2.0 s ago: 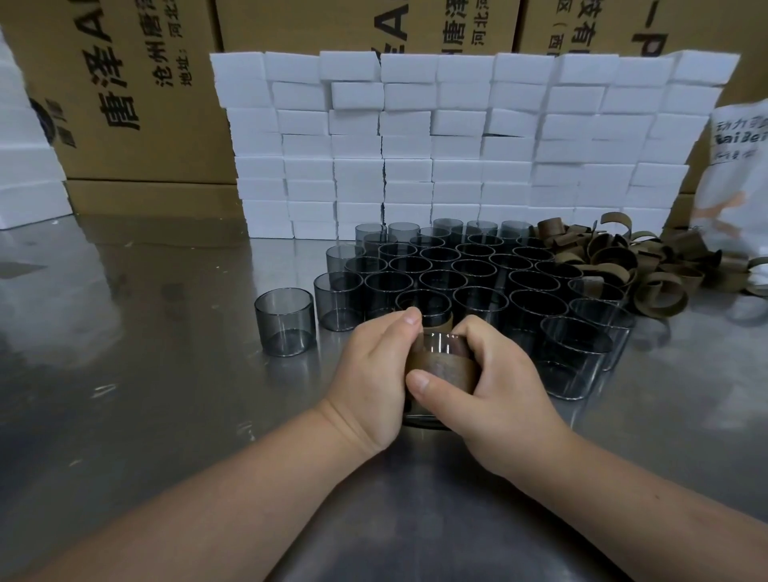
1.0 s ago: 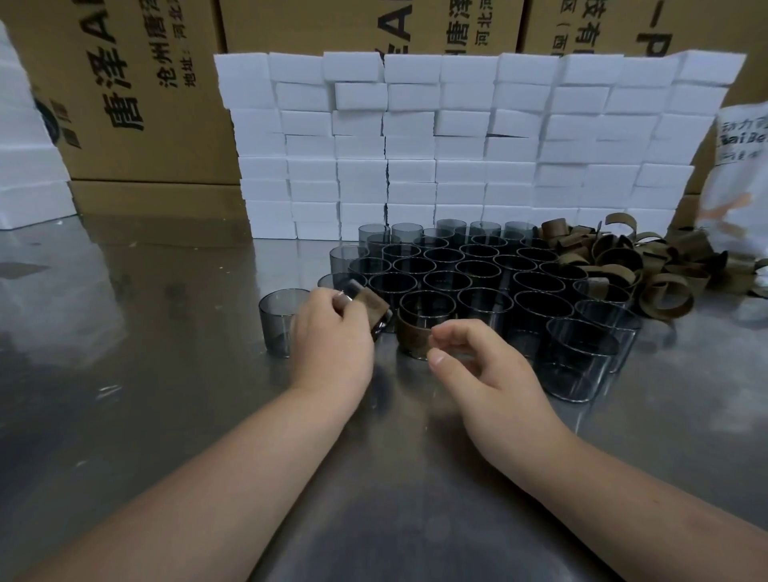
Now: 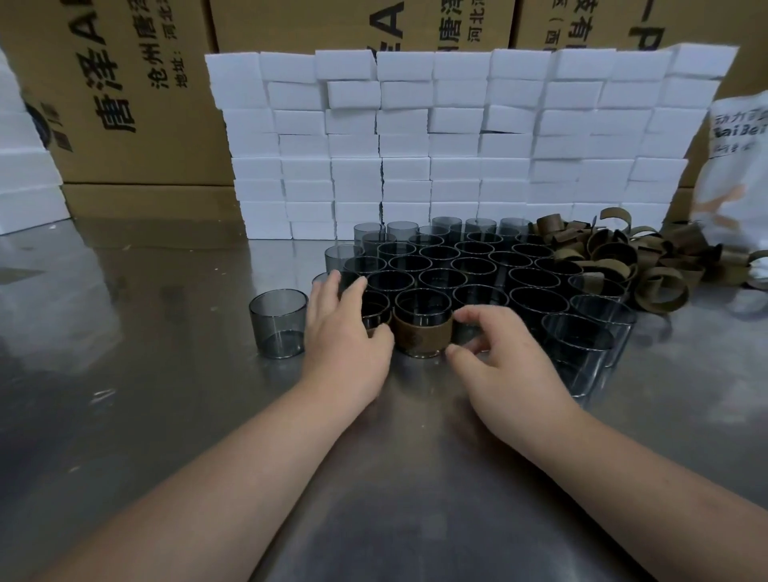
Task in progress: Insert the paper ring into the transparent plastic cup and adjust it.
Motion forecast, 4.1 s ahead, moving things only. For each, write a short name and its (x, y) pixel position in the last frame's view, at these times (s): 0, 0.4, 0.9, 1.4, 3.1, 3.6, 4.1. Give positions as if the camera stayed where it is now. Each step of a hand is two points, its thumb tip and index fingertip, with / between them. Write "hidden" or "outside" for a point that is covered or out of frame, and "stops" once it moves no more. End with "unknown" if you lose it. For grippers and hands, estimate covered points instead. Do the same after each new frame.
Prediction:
smoky transparent cup: (479, 307) (481, 311) (482, 295) (453, 315) (444, 321) (444, 322) (437, 313)
brown paper ring: (660, 289) (660, 289) (660, 289) (660, 289) (654, 291) (646, 260) (628, 189)
left hand: (378, 317)/(361, 267) (435, 349)/(448, 365) (445, 363)/(423, 283) (472, 370)/(444, 266) (474, 361)/(449, 300) (474, 362)/(445, 297) (473, 355)/(439, 275)
right hand: (441, 341)/(438, 314) (463, 340)/(462, 286) (473, 301)/(482, 277) (499, 298)/(472, 295) (636, 286)/(664, 252) unknown

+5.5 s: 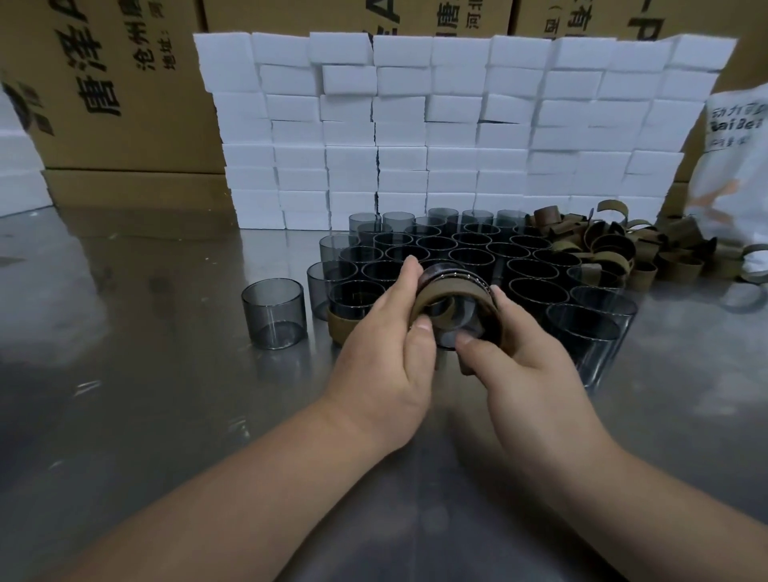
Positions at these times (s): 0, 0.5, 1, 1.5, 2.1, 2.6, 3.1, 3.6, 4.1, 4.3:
smoky transparent cup: (454, 306) (457, 308) (453, 309) (442, 314) (443, 316) (438, 322) (435, 328) (433, 334) stops
brown paper ring: (455, 300) (461, 295) (459, 291) (446, 294) (442, 312) (439, 329) stops
left hand: (431, 312)/(420, 255) (427, 295)/(428, 255) (429, 287)/(436, 258) (402, 282)/(432, 267) (398, 317)/(436, 276) (417, 297)/(434, 268) (412, 303)/(431, 299) (412, 305)/(416, 317) (413, 305)/(405, 323) (416, 306)/(408, 322)
right hand: (450, 332)/(460, 271) (460, 344)/(457, 285) (456, 329)/(458, 289) (443, 350)/(470, 263) (467, 339)/(481, 263) (451, 355)/(488, 269) (451, 356)/(454, 277) (452, 355)/(448, 285) (443, 338)/(450, 288) (439, 335)/(449, 290)

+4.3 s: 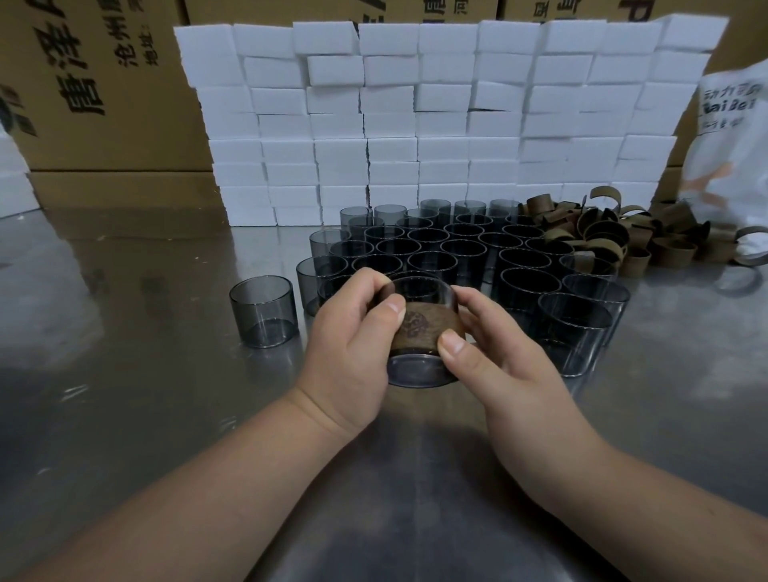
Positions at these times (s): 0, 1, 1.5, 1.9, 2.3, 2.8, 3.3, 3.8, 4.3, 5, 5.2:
smoky transparent cup: (421, 331) (423, 335) (442, 327) (448, 341) (445, 351) (442, 361) (438, 357) (449, 349) (444, 339) (478, 311) (478, 311)
brown paper ring: (424, 326) (426, 329) (445, 329) (443, 344) (441, 351) (436, 356) (434, 352) (448, 353) (436, 348) (481, 325) (481, 325)
left hand: (402, 300)/(396, 316) (406, 299)/(399, 323) (431, 305)/(445, 262) (483, 364)/(448, 301) (482, 360)/(438, 327) (473, 353)/(434, 338) (458, 343)/(434, 335) (456, 370)/(456, 320) (454, 353)/(433, 321) (433, 356)/(446, 325) (423, 344)/(433, 324)
right hand: (425, 329)/(437, 283) (434, 334)/(435, 288) (437, 342)/(457, 268) (476, 307)/(449, 313) (472, 311)/(450, 337) (464, 314)/(450, 348) (463, 310)/(444, 343) (464, 310)/(448, 317) (448, 327)/(448, 330) (415, 347)/(415, 322) (416, 342)/(417, 310)

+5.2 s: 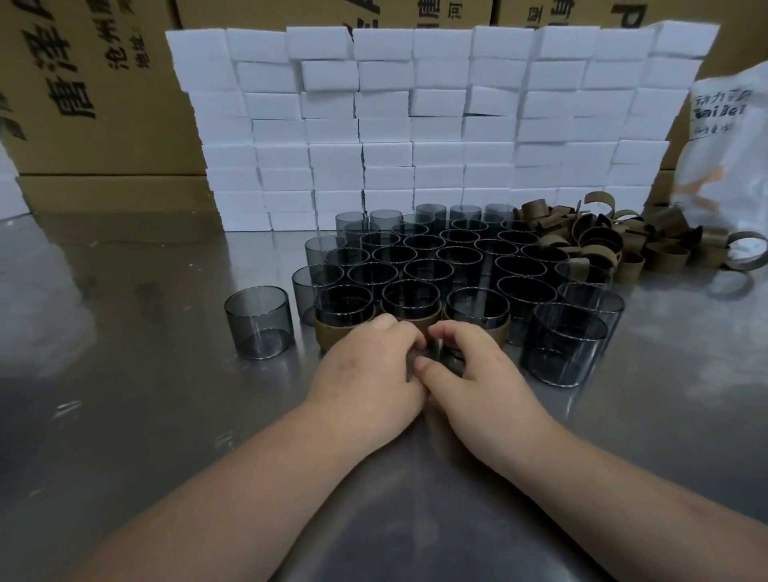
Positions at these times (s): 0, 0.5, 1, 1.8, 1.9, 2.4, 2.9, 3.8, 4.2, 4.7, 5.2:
smoky transparent cup: (259, 323) (258, 310) (295, 271) (332, 285) (328, 281) (329, 281) (327, 276) (363, 283) (383, 282) (403, 289) (436, 280)
brown paper ring: hidden hidden hidden hidden hidden (598, 242) (643, 186) (425, 316) (436, 327) (438, 334) (458, 311)
left hand: (419, 354)/(429, 334) (293, 322)/(271, 301) (321, 273)/(274, 259) (356, 282)/(310, 259) (354, 281)/(308, 257) (355, 284)/(309, 258) (358, 283)/(311, 258) (361, 275)/(356, 240) (365, 281)/(372, 248) (378, 284)/(376, 268) (466, 347)/(400, 235)
right hand: (412, 353)/(413, 320) (420, 346)/(420, 330) (482, 283)/(487, 266) (602, 251)/(570, 231) (601, 245)/(580, 221) (601, 262)/(588, 244) (656, 167)/(644, 155) (436, 310)/(414, 245) (434, 311)/(425, 266) (444, 322)/(434, 265) (468, 311)/(443, 272)

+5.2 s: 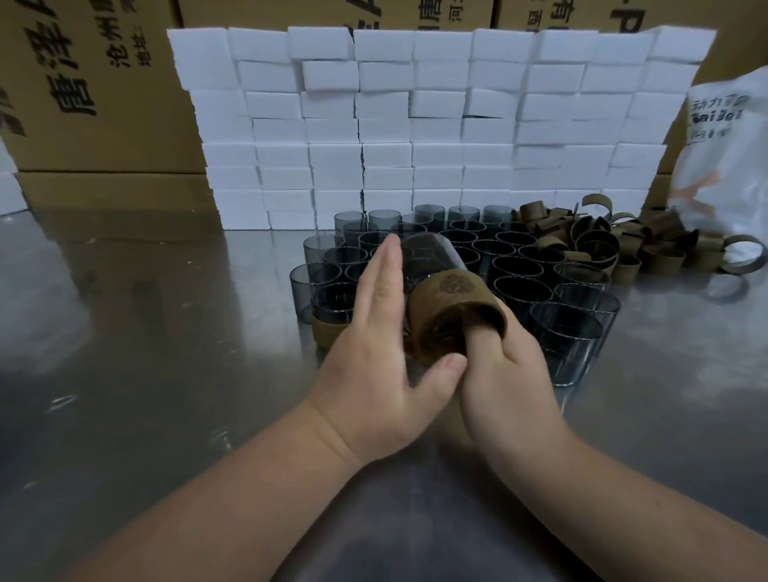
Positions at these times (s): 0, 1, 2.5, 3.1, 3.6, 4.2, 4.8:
smoky transparent cup: (432, 276) (430, 288) (418, 298) (419, 304) (439, 304) (438, 310) (423, 331)
brown paper ring: (455, 310) (437, 295) (421, 272) (420, 283) (439, 294) (439, 302) (428, 336)
left hand: (462, 344)/(398, 233) (421, 304)/(401, 236) (384, 277)/(389, 257) (359, 266)/(391, 247) (403, 280)/(461, 310) (396, 286)/(447, 319) (419, 309)/(421, 292)
right hand: (465, 310)/(440, 271) (438, 320)/(428, 297) (430, 323)/(436, 288) (447, 308)/(431, 292) (489, 277)/(400, 307) (485, 288)/(415, 315) (439, 345)/(438, 263)

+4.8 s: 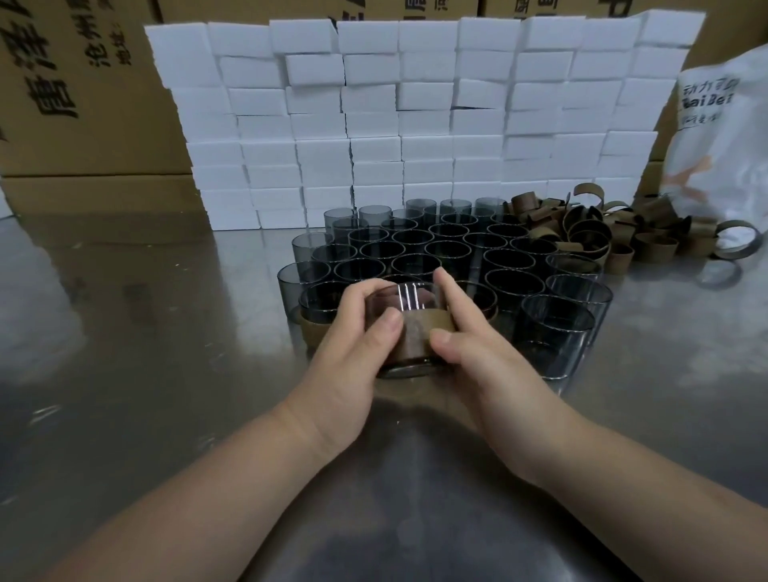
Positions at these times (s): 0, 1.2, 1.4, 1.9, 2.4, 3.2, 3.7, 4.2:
smoky transparent cup: (410, 329) (409, 328) (408, 329) (407, 331) (409, 345) (414, 341) (426, 339) (451, 315)
brown paper ring: (415, 334) (413, 329) (412, 329) (414, 327) (412, 346) (413, 365) (425, 359) (455, 334)
left hand: (405, 307)/(408, 288) (414, 314)/(396, 318) (412, 314)/(398, 318) (409, 312)/(392, 324) (398, 320)/(413, 318) (412, 334)/(412, 325) (408, 338)/(410, 316) (437, 387)/(461, 322)
right hand: (426, 343)/(424, 258) (412, 339)/(401, 286) (411, 338)/(398, 284) (410, 334)/(399, 294) (402, 349)/(402, 313) (402, 351)/(412, 314) (440, 335)/(438, 316) (424, 335)/(434, 298)

